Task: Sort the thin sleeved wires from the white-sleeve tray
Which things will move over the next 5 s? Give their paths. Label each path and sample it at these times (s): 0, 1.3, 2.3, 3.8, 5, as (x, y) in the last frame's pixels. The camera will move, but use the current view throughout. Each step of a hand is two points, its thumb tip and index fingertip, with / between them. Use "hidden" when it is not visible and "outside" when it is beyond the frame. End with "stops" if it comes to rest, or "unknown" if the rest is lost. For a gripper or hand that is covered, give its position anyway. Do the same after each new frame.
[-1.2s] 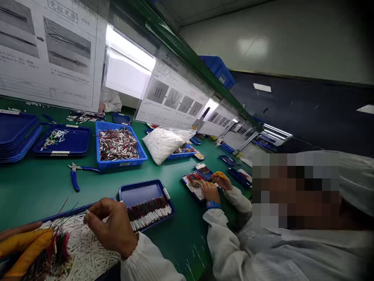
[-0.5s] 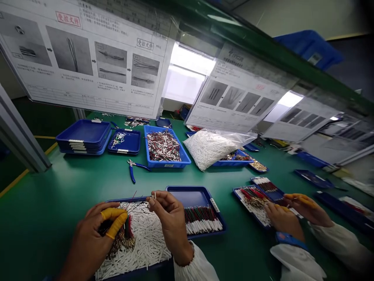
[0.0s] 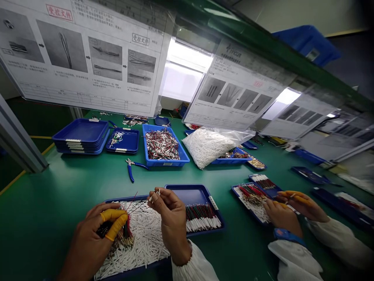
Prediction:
left hand: (122, 219)/(123, 213) (120, 219)/(121, 212) (124, 218)/(125, 215) (127, 219)/(127, 220) (131, 226)/(130, 224)

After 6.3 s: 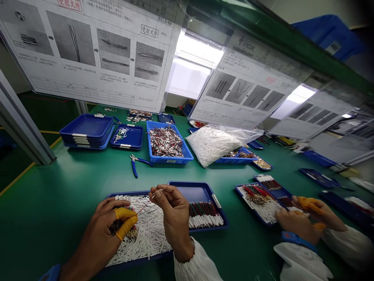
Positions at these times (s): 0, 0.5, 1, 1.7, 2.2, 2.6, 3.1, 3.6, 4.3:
thin wires with white sleeves: (150, 199) (149, 199) (150, 200) (149, 199) (148, 199) (148, 195) (133, 196) (137, 206) (141, 204)
left hand: (137, 219)/(135, 217) (136, 219)/(135, 217) (135, 218)/(135, 216) (135, 219)/(134, 215) (134, 219)/(134, 215) (133, 218)/(134, 215) (123, 204)/(124, 201) (131, 212)/(131, 209) (134, 216)/(136, 212)
right hand: (157, 191)/(158, 188) (154, 191)/(156, 189) (155, 192)/(156, 189) (156, 192)/(156, 189) (153, 193)/(154, 192) (157, 193)/(154, 192) (144, 204)/(142, 198) (133, 215)/(137, 201) (140, 203)/(140, 206)

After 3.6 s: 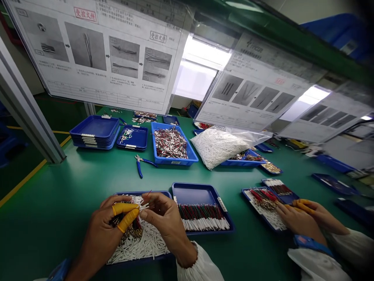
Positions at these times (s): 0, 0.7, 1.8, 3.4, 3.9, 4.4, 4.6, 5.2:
bundle of red, green and black wires: (129, 225) (129, 226) (126, 227) hidden hidden (112, 229) (124, 224) (127, 223)
thin wires with white sleeves: (143, 205) (147, 203) (143, 206) hidden hidden (181, 211) (208, 216) (191, 217)
left hand: (138, 211)/(137, 208) (140, 215)/(141, 211) (136, 213)/(138, 217) unknown
right hand: (140, 213)/(143, 200) (146, 202)/(147, 205) (138, 209)/(143, 220) unknown

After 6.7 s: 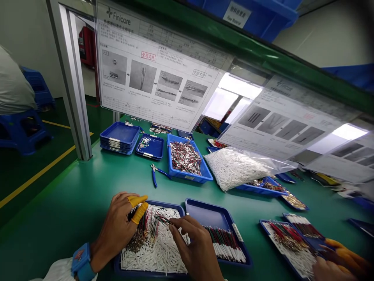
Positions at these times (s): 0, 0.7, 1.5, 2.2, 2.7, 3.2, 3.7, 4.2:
thin wires with white sleeves: (164, 220) (170, 203) (159, 204) (162, 210) (164, 215) (156, 208) stops
small bunch of colored wires: (155, 226) (164, 242) stops
left hand: (140, 207)/(147, 199) (147, 210)/(151, 203) (152, 216)/(154, 213) (153, 222)/(154, 224) (154, 226)/(157, 228) (150, 217)/(151, 216) stops
right hand: (171, 224)/(168, 224) (174, 211)/(171, 211) (169, 207)/(167, 201) (173, 205)/(172, 215) (169, 208)/(171, 218) (176, 214)/(171, 213) (170, 213)/(167, 214) (175, 205)/(173, 207)

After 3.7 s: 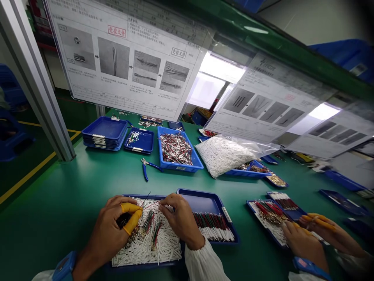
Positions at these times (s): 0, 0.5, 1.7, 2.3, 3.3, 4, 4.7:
thin wires with white sleeves: (144, 202) (144, 200) (150, 201) (149, 200) (153, 203) (150, 204) (153, 206)
left hand: (138, 214)/(139, 213) (138, 212)/(139, 210) (138, 213)/(139, 210) (137, 210)/(137, 209) (139, 217)/(140, 215) (139, 217)/(140, 216) (141, 222)/(143, 220)
right hand: (160, 206)/(157, 207) (163, 198)/(162, 200) (165, 197)/(162, 197) (159, 198)/(158, 197) (165, 194)/(164, 194) (163, 196)/(160, 197) (167, 193)/(166, 195)

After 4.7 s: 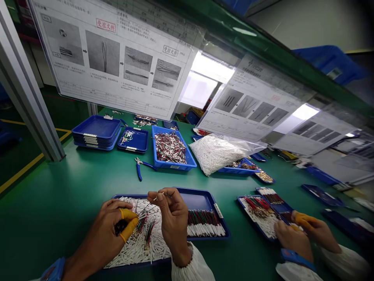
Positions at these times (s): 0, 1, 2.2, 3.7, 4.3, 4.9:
thin wires with white sleeves: (146, 205) (148, 202) (145, 204) (142, 205) (138, 206) (141, 211)
left hand: (134, 222)/(136, 220) (131, 212)/(133, 210) (134, 215)/(137, 208) (131, 215)/(134, 213) (132, 214)/(135, 210) (131, 218)/(136, 214)
right hand: (160, 192)/(159, 194) (161, 193)/(156, 194) (143, 202)/(142, 212) (143, 205)/(141, 206) (139, 209)/(139, 206) (138, 207)/(136, 212)

